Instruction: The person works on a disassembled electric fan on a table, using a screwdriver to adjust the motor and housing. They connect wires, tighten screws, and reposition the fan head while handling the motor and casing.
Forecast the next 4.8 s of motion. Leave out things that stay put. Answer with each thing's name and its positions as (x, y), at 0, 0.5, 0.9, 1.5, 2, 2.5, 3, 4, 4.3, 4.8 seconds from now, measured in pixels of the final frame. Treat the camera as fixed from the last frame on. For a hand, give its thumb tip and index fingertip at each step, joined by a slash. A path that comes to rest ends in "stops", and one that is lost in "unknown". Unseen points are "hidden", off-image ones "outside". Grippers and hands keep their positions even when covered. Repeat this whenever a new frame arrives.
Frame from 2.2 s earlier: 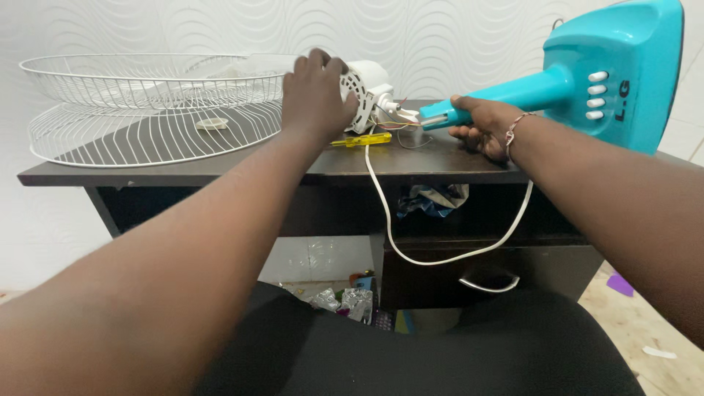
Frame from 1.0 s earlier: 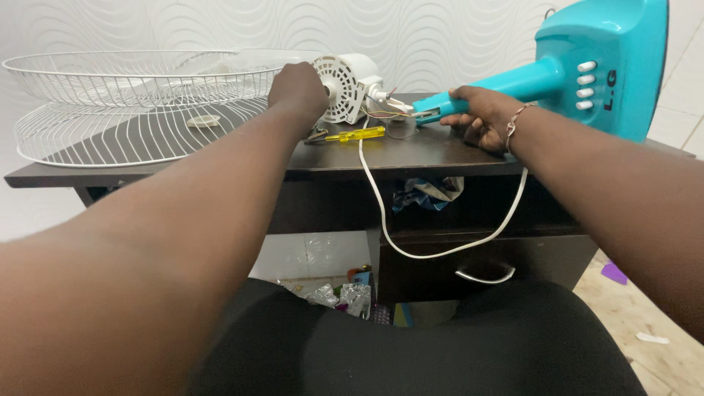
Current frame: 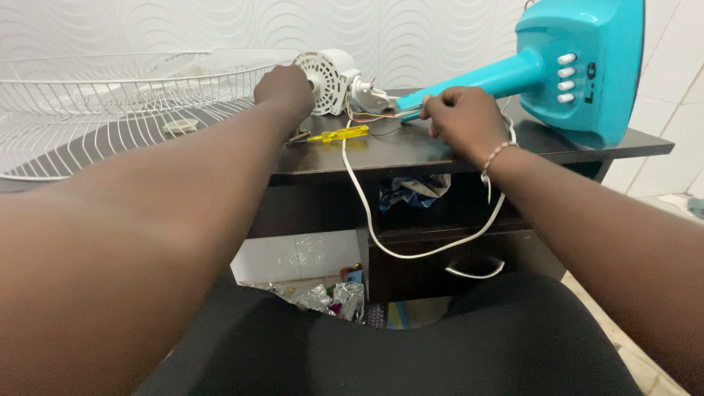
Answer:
teal fan base with stand: (569, 67) (569, 67) (569, 67) (569, 67) (569, 67) (554, 69) (536, 64) (458, 67) (438, 71) (425, 73)
white fan motor: (327, 80) (312, 89) stops
left hand: (305, 92)/(299, 90) (324, 110)/(304, 107) (332, 110)/(314, 113) (335, 120)/(315, 119) (338, 129)/(315, 122) (340, 129)/(309, 102) (345, 131)/(311, 104) (342, 131)/(314, 106) (328, 133)/(318, 124) (327, 135)/(315, 130)
right hand: (426, 100)/(426, 119) (421, 120)/(432, 135) (419, 114)/(429, 123) (418, 117)/(429, 130) (419, 121)/(428, 133) (543, 82)/(550, 51) (535, 87)/(579, 50) (406, 120)/(432, 55) (410, 130)/(403, 70) (405, 131)/(389, 92)

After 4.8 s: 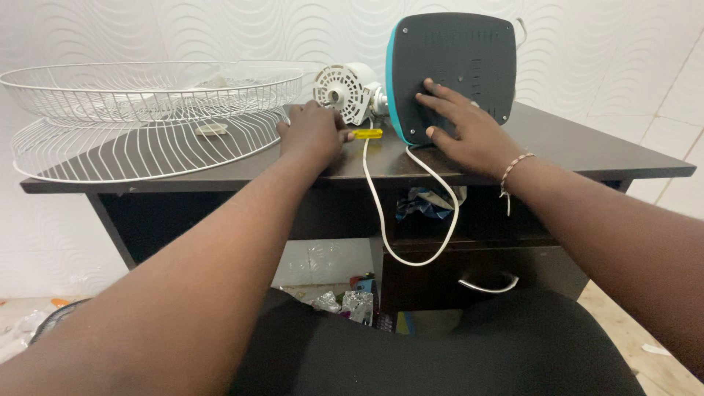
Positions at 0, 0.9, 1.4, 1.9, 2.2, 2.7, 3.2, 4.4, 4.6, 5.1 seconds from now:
yellow screwdriver: (361, 134) (431, 112) (447, 112) (437, 129) (443, 125) (442, 123) (445, 130) (440, 131) (428, 131) (430, 134)
left hand: (352, 136)/(341, 130) (405, 115)/(387, 75) (413, 125)/(391, 113) (413, 126)/(395, 116) (413, 128)/(394, 116) (413, 125)/(398, 96) (408, 122)/(391, 96) (407, 122)/(389, 107) stops
right hand: (428, 134)/(415, 97) (431, 122)/(447, 110) (451, 123)/(445, 116) (447, 135)/(438, 133) (452, 129)/(447, 124) (446, 131)/(437, 114) (450, 138)/(433, 125) (438, 121)/(428, 138) (428, 130)/(434, 149) (422, 131)/(437, 152)

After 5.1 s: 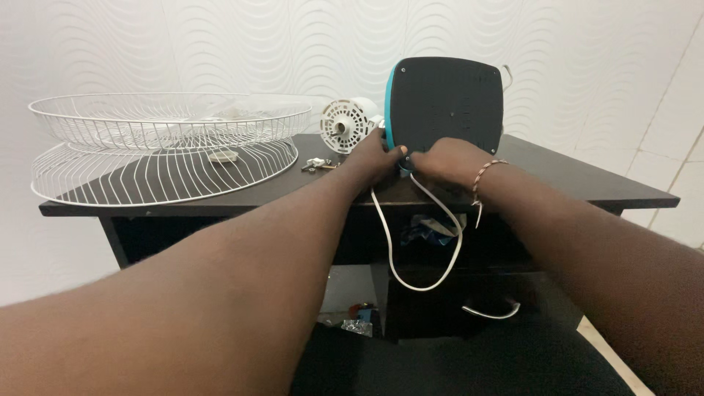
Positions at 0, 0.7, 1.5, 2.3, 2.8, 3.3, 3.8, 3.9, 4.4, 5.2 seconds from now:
yellow screwdriver: (426, 163) (428, 167) (417, 163) (415, 162) (432, 169) (428, 167) (435, 177) (435, 176) (416, 167) (433, 182)
right hand: (419, 160)/(433, 179) (423, 158)/(427, 176) (418, 169)/(412, 161) (418, 170)/(426, 176) (424, 171)/(415, 160) (420, 161)/(425, 170) (420, 161)/(413, 169) (423, 162)/(417, 166) (420, 167)/(413, 177) (428, 167)/(425, 172)

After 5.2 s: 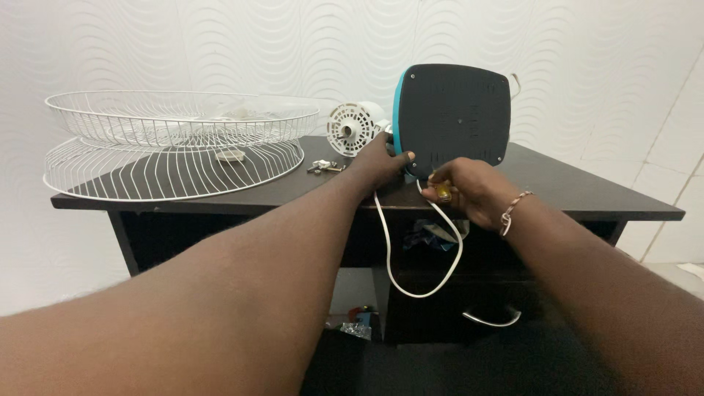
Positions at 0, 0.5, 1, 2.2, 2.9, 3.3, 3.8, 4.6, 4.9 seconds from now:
yellow screwdriver: (441, 189) (449, 161) (452, 148) (450, 170) (449, 177) (445, 180) (443, 167) (444, 173) (439, 182)
right hand: (437, 174)/(433, 180) (449, 161)/(445, 151) (460, 152)/(462, 144) (435, 173)/(442, 168) (430, 176)/(440, 176) (433, 187)/(438, 179) (430, 175)/(436, 167) (432, 178)/(438, 169) (428, 187)/(431, 189)

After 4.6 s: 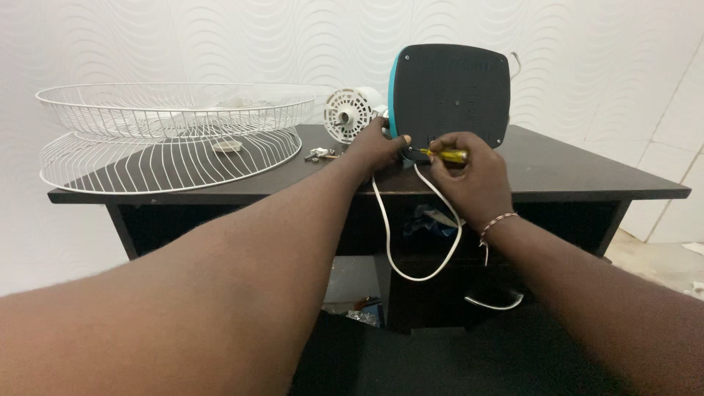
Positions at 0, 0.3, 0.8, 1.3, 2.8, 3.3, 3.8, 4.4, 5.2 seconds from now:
yellow screwdriver: (443, 155) (439, 165) (446, 156) (464, 146) (471, 150) (471, 148) (471, 150) (471, 150) (445, 119)
left hand: (408, 140)/(387, 127) (408, 140)/(389, 126) (407, 140)/(386, 127) (403, 146)/(386, 114) (410, 151)/(402, 143) (410, 149)/(407, 135) (409, 150)/(402, 136) stops
right hand: (431, 160)/(437, 151) (427, 170)/(431, 172) (437, 161)/(441, 152) (454, 147)/(455, 145) (457, 153)/(456, 153) (456, 152)/(456, 154) (454, 154)/(453, 156) (454, 153)/(453, 155) (434, 133)/(432, 143)

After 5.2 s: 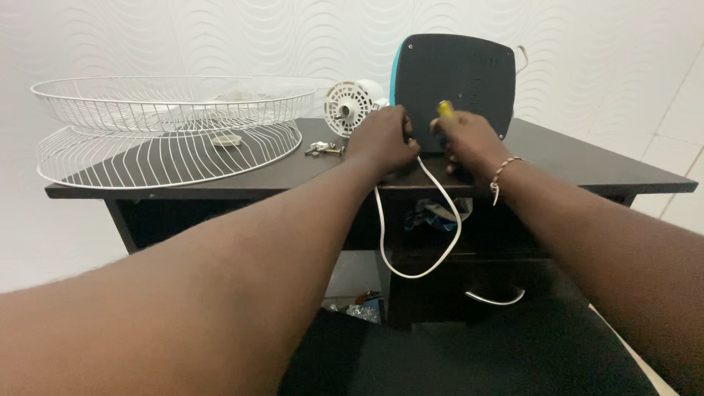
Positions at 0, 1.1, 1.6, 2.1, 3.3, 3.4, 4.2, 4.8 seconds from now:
yellow screwdriver: (445, 113) (422, 132) (422, 134) (418, 139) (430, 128) (427, 130) (426, 131) (428, 126)
left hand: (411, 146)/(400, 131) (396, 139)/(393, 118) (398, 140)/(392, 120) (403, 136)/(393, 120) (404, 134)/(397, 125) (404, 133)/(397, 125) (404, 135)/(397, 125) (406, 132)/(392, 118)
right hand: (434, 127)/(432, 137) (412, 142)/(425, 149) (413, 148)/(426, 152) (412, 150)/(425, 140) (412, 142)/(431, 137) (414, 141)/(432, 140) (415, 147)/(426, 134) (419, 139)/(428, 126)

